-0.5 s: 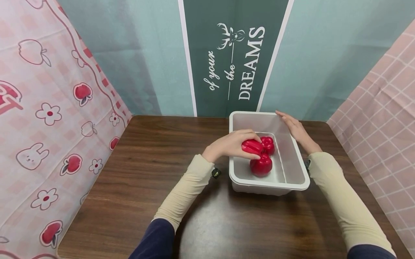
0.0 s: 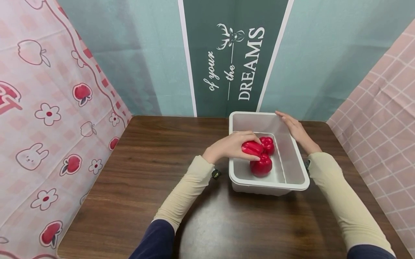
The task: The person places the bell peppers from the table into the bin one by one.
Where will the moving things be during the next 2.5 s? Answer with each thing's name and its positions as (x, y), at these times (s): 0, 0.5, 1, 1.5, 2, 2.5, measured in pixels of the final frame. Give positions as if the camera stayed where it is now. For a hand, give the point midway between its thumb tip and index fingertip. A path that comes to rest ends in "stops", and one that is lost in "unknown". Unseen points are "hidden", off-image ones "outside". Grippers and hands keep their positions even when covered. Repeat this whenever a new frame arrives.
red bell pepper: (253, 149) (254, 174) stops
left hand: (264, 154) (263, 152) (261, 150) (259, 149) (257, 149) unknown

